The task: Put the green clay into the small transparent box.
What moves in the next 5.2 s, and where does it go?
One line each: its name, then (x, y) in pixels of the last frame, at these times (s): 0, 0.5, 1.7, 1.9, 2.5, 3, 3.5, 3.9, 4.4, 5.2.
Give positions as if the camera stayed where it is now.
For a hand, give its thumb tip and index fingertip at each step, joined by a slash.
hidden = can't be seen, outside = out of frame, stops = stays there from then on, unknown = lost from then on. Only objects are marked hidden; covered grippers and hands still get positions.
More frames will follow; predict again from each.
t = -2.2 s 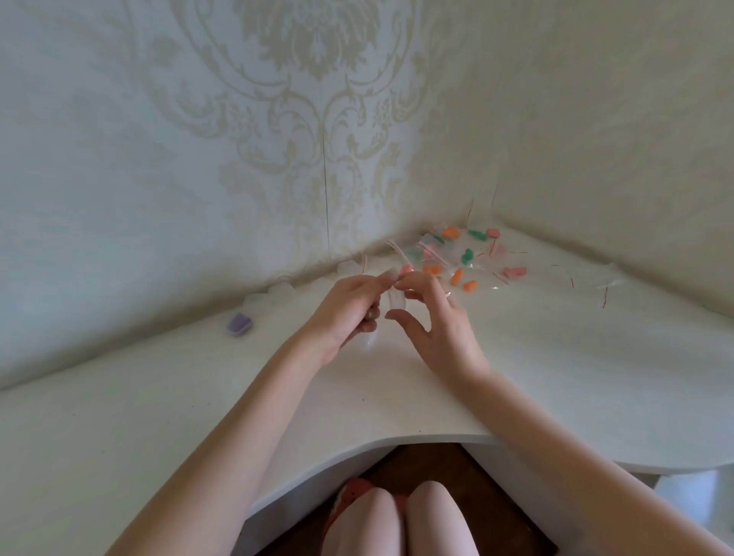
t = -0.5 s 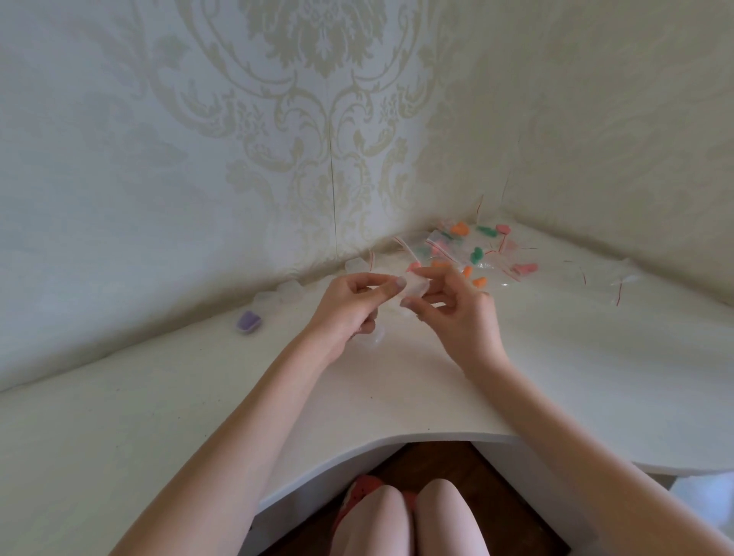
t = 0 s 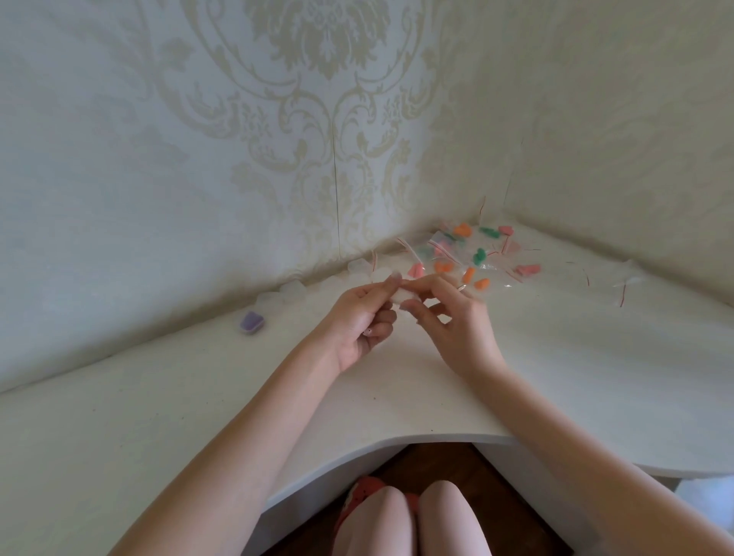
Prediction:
small clear hinged box: (405, 293) (406, 295) (379, 265) (377, 261) (404, 307) (387, 262) (390, 266) (384, 272) (394, 288) (399, 300)
pair of green clay pieces: hidden hidden (379, 316) (396, 296) (404, 309) (378, 297) (390, 306) (390, 298) (402, 292) (398, 300)
left hand: (406, 273)/(409, 295) (404, 279)/(415, 297) (366, 260)/(401, 275) (377, 261)/(398, 275) (397, 283)/(408, 310) (402, 276)/(414, 273) (425, 281)/(426, 281) (405, 282)/(425, 281) (396, 286)/(415, 284) (387, 290)/(418, 294)
right hand: (405, 302)/(402, 289) (421, 290)/(407, 276) (388, 313)/(385, 307) (414, 297)/(410, 296) (419, 297)/(409, 299) (416, 296)/(421, 283) (399, 311)/(392, 296) (397, 304)/(390, 296) (425, 286)/(422, 280) (419, 312)/(411, 249)

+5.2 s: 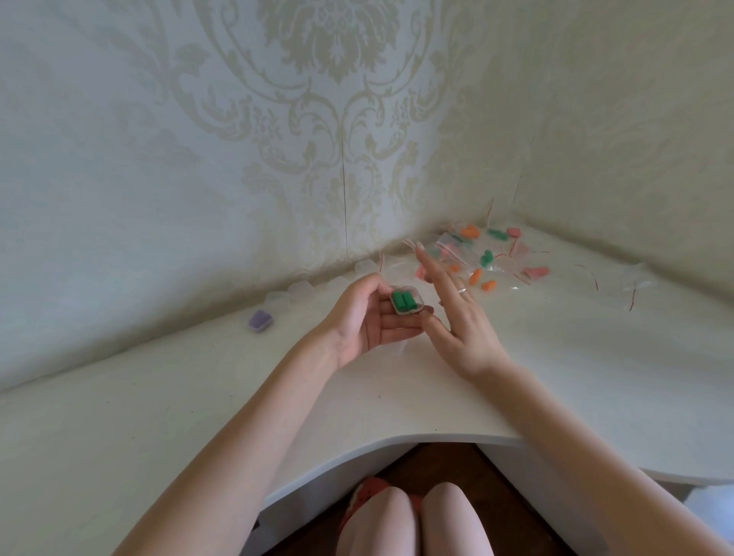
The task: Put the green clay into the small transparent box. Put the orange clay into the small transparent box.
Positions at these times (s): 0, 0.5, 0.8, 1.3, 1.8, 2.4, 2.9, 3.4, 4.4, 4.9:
small clear hinged box: (405, 300) (392, 288) (359, 277) (305, 327) (292, 332) (285, 329) stops
pair of green clay pieces: (404, 300) (395, 293) (354, 276) (304, 326) (291, 332) (285, 328) stops
clear zip bag with red strip: (486, 279) (486, 279) (486, 279) (486, 279) (486, 279) (482, 253) (408, 303) (394, 310) (374, 286) (383, 283)
pair of orange clay pieces: (482, 281) (482, 281) (482, 281) (482, 281) (482, 281) (487, 247) (411, 310) (398, 322) hidden hidden
left hand: (393, 290)/(424, 295) (391, 281)/(399, 272) (355, 270)/(348, 267) (302, 304)/(298, 316) (280, 309)/(273, 314) (388, 286)/(381, 281) (395, 290)/(389, 290) (386, 277)/(378, 277) (369, 272)/(382, 270) (377, 275)/(374, 293)
right hand: (425, 312)/(418, 250) (424, 310)/(422, 275) (414, 324)/(398, 292) (404, 327)/(383, 311) (408, 324)/(388, 312) (497, 250)/(486, 255) (407, 279)/(407, 273) (382, 273)/(371, 263) (377, 282)/(388, 290) (387, 282)/(392, 290)

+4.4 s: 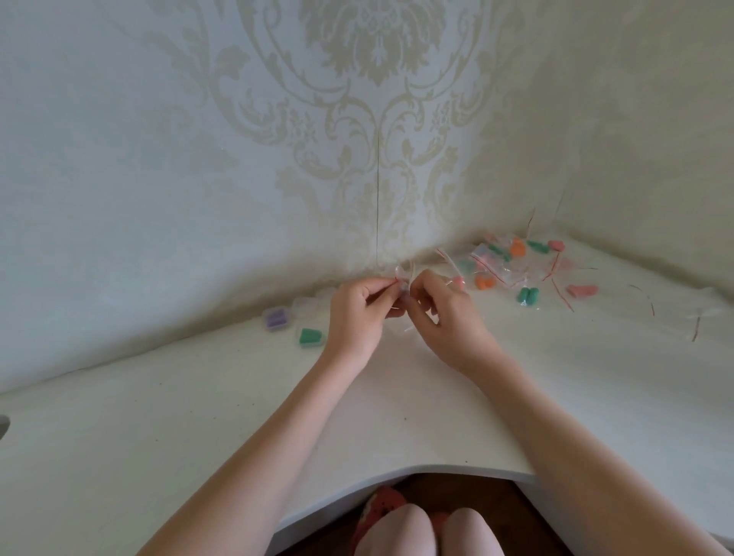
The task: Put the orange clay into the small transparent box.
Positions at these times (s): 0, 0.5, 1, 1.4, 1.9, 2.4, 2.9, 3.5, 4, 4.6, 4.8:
clear zip bag with red strip: (405, 300) (415, 298) (414, 297) (413, 297) (414, 302) (410, 300) (409, 277) (412, 288) (420, 290) (396, 284) (384, 277)
pair of orange clay pieces: hidden hidden hidden hidden hidden hidden (385, 265) (404, 285) (412, 289) (426, 278) (451, 277)
left hand: (399, 284)/(414, 283) (408, 287)/(403, 305) (407, 283)/(403, 296) (410, 280)/(407, 305) (399, 281)/(398, 304) (403, 284)/(389, 301) (372, 267)/(373, 266) (395, 289)/(386, 279) (401, 289)/(396, 280) (366, 280)/(362, 277) (347, 277)/(344, 273)
right hand: (407, 295)/(418, 304) (418, 296)/(423, 304) (421, 286)/(429, 299) (412, 277)/(421, 305) (426, 278)/(430, 301) (421, 298)/(415, 304) (428, 301)/(396, 249) (426, 309)/(390, 269) (406, 293)/(397, 279) (422, 281)/(412, 287) (447, 279)/(442, 277)

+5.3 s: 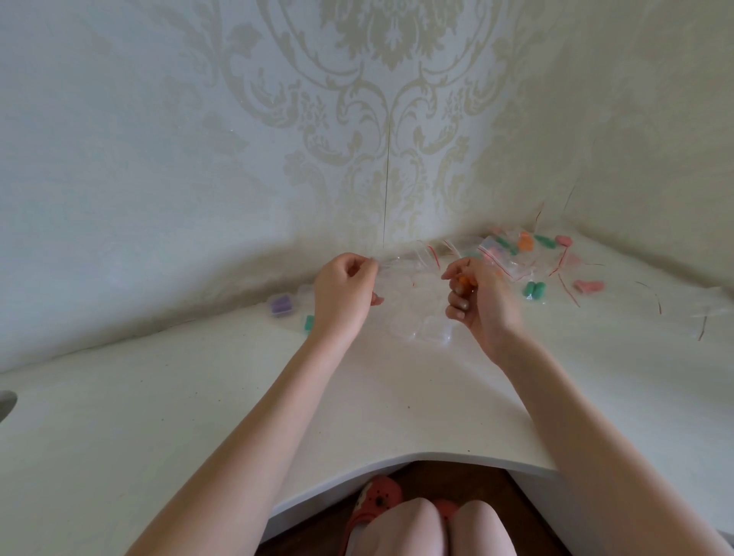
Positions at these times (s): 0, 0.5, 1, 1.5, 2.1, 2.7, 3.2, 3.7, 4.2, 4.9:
clear zip bag with red strip: (404, 272) (424, 278) (647, 264) (693, 297) (662, 304) stops
pair of orange clay pieces: (464, 281) (480, 277) hidden hidden (475, 322) (479, 319) (480, 313) (480, 306) (481, 299) (452, 331)
small clear hinged box: (434, 330) (434, 330) (434, 330) (434, 332) (434, 312) (443, 308) (437, 310) (442, 333) (420, 310) (429, 331)
left hand: (368, 265)/(376, 275) (381, 247)/(395, 291) (423, 281)/(398, 309) (441, 339)/(441, 306) (433, 328)/(442, 286) (452, 329)/(448, 283) (451, 335)/(438, 301) (456, 335)/(444, 318) (421, 291)/(414, 305) (441, 296)/(439, 316)
right hand: (460, 282)/(448, 280) (453, 257)/(441, 271) (642, 263)/(620, 266) (670, 284)/(668, 288) (434, 318)/(434, 296) (447, 307)/(435, 298) (465, 305)/(440, 307) (469, 298)/(448, 313) (481, 285)/(482, 291) (434, 326)/(438, 324)

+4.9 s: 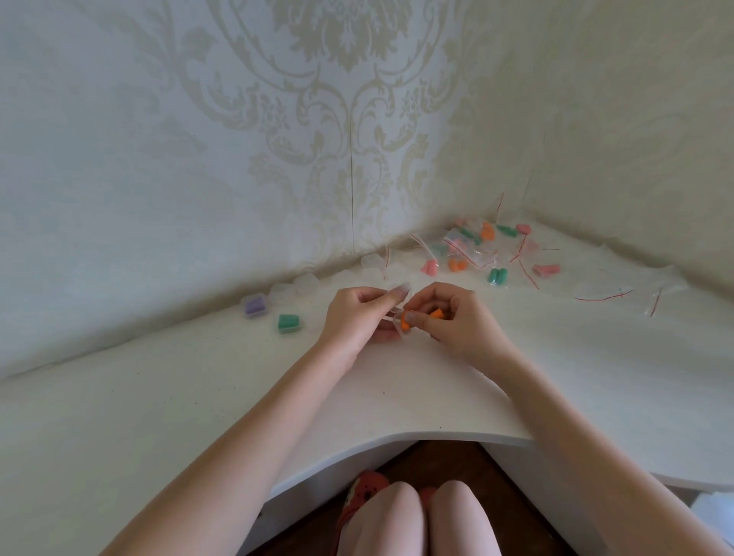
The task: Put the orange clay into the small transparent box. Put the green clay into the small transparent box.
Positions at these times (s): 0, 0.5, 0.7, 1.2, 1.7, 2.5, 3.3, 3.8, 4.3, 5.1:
pair of orange clay pieces: (421, 319) (422, 313) (405, 314) (407, 305) (404, 310) (414, 305) hidden hidden hidden (268, 286)
small clear hinged box: (399, 320) (405, 308) (407, 306) (403, 302) (404, 303) (413, 301) (354, 263) (278, 286) (275, 286) (269, 286)
clear zip bag with green clay: (498, 276) (498, 276) (498, 276) (498, 276) (498, 276) (498, 276) (498, 276) (498, 276) (505, 271) (411, 283)
left hand: (409, 286)/(408, 305) (411, 307)/(411, 292) (408, 304)/(406, 290) (404, 298)/(392, 286) (406, 302)/(398, 285) (404, 298)/(414, 296) (356, 264)/(349, 254) (282, 283)/(271, 281) (273, 277)/(281, 268) (410, 285)/(403, 283)
right hand: (404, 315)/(408, 312) (411, 308)/(409, 300) (416, 299)/(420, 298) (413, 306)/(418, 299) (407, 309)/(406, 301) (404, 310)/(412, 262) (438, 291)/(426, 255) (457, 298)/(428, 282) (492, 298)/(466, 268) (428, 275)/(423, 267)

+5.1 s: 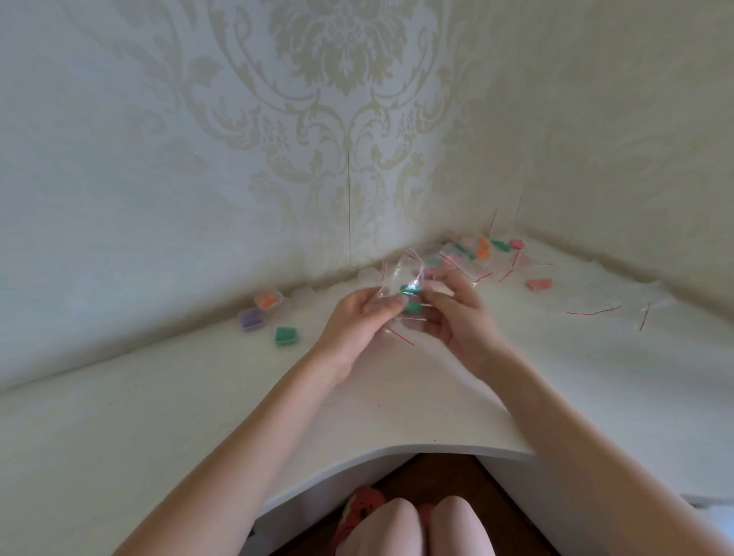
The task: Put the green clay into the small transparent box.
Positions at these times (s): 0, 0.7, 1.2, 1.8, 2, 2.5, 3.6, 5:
clear zip bag with green clay: (406, 297) (407, 306) (406, 312) (401, 311) (402, 311) (387, 324) (408, 320) (411, 314)
left hand: (405, 299)/(399, 297) (382, 296)/(383, 304) (388, 293)/(392, 301) (402, 305)/(402, 310) (396, 300)/(400, 306) (381, 297)/(392, 308) (396, 300)/(381, 322) (394, 292)/(397, 298)
right hand: (423, 289)/(418, 281) (405, 307)/(412, 282) (401, 309)/(404, 303) (406, 315)/(411, 318) (403, 308)/(415, 320) (395, 307)/(397, 333) (426, 306)/(432, 315) (406, 320)/(392, 298)

